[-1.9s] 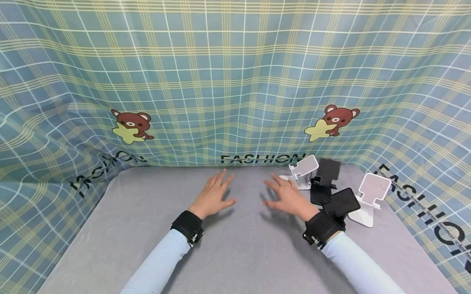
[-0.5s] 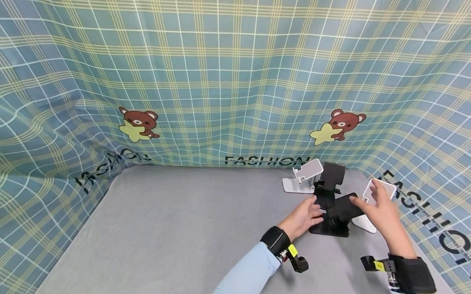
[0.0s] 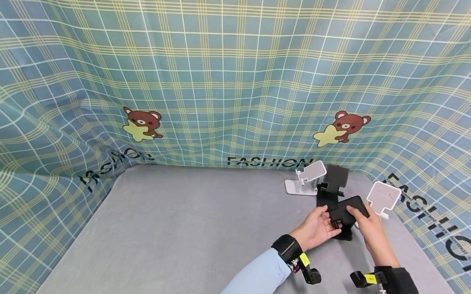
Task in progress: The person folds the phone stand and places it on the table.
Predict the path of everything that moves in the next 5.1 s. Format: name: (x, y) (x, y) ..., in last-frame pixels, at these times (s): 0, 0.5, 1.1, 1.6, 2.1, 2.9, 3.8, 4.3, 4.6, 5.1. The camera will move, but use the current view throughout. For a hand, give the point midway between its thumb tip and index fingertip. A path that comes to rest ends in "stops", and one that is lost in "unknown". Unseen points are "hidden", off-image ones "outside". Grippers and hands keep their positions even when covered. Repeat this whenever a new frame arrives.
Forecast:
black phone stand: (346, 216) (349, 209) (324, 186) (285, 196) (278, 204) (274, 207) (269, 207) (266, 205) stops
left hand: (333, 212) (335, 205) (306, 183) (282, 205) (272, 220) (252, 202) (263, 215) (259, 213) stops
right hand: (356, 204) (357, 196) (320, 167) (279, 180) (272, 188) (268, 184) (265, 176) (263, 190) (262, 199) (260, 199)

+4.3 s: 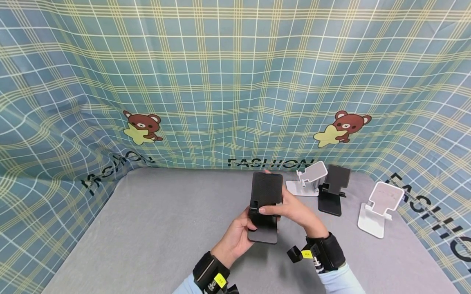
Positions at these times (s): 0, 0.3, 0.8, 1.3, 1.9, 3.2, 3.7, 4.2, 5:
black phone stand: (265, 207) (265, 207) (262, 207) (260, 208) (259, 209) (262, 217) (254, 221) (250, 215) (248, 208)
left hand: (259, 215) (258, 215) (257, 216) (255, 215) (254, 214) (256, 218) (251, 211) (247, 204) (243, 202)
right hand: (262, 191) (262, 201) (259, 200) (256, 200) (253, 195) (258, 193) (251, 208) (245, 224) (261, 191)

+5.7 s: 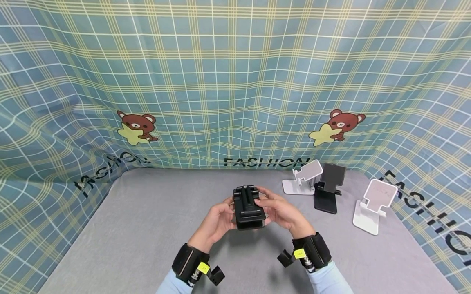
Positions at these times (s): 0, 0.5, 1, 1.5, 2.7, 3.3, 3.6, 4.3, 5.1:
black phone stand: (248, 207) (249, 206) (249, 206) (254, 206) (309, 228) (307, 230) stops
left hand: (239, 204) (241, 200) (241, 202) (248, 203) (301, 225) (301, 229) (301, 233) (301, 234) (291, 198)
right hand: (257, 194) (258, 192) (257, 193) (262, 194) (319, 221) (319, 225) (319, 226) (318, 227) (323, 190)

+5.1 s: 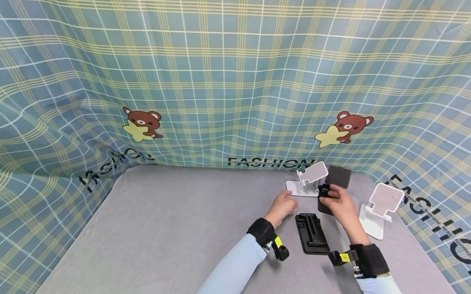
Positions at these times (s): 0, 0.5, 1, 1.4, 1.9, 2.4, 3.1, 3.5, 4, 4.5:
white phone stand: (308, 179) (309, 179) (310, 177) (308, 180) (301, 178) (290, 182) (276, 202) (279, 208) (278, 210) (274, 213)
left hand: (295, 199) (298, 190) (297, 186) (298, 188) (291, 189) (285, 201) unknown
right hand: (328, 193) (328, 169) (324, 167) (322, 171) (316, 169) (302, 170) (282, 185) (287, 185) (288, 186) (283, 188)

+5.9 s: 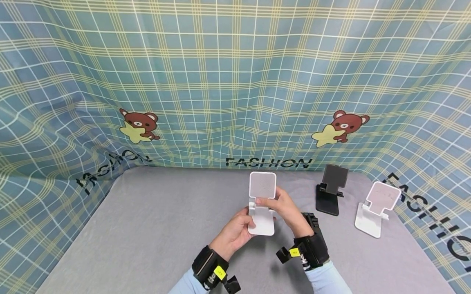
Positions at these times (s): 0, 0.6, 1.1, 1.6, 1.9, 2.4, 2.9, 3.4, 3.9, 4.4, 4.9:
white phone stand: (261, 203) (263, 207) (264, 208) (266, 213) (264, 211) (249, 207) (251, 206) stops
left hand: (258, 216) (261, 218) (261, 219) (264, 224) (262, 222) (251, 207) stops
right hand: (259, 195) (258, 194) (266, 184) (267, 186) (265, 188) (246, 208) (249, 210) (261, 191) (258, 197) stops

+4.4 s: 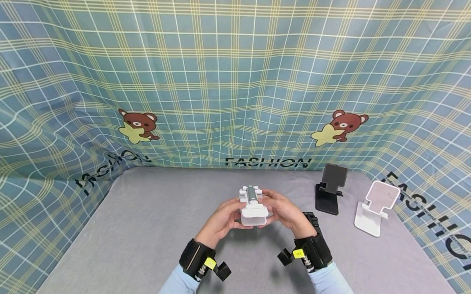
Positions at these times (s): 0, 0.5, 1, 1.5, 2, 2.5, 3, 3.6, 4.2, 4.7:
white phone stand: (252, 206) (253, 206) (256, 208) (273, 222) (277, 232) (278, 234) stops
left hand: (249, 203) (249, 205) (253, 207) (268, 222) (273, 234) (270, 232) (269, 233) (269, 234) (268, 232) (269, 225)
right hand: (260, 196) (259, 196) (262, 200) (277, 214) (281, 224) (284, 225) (284, 223) (284, 223) (284, 224) (289, 214)

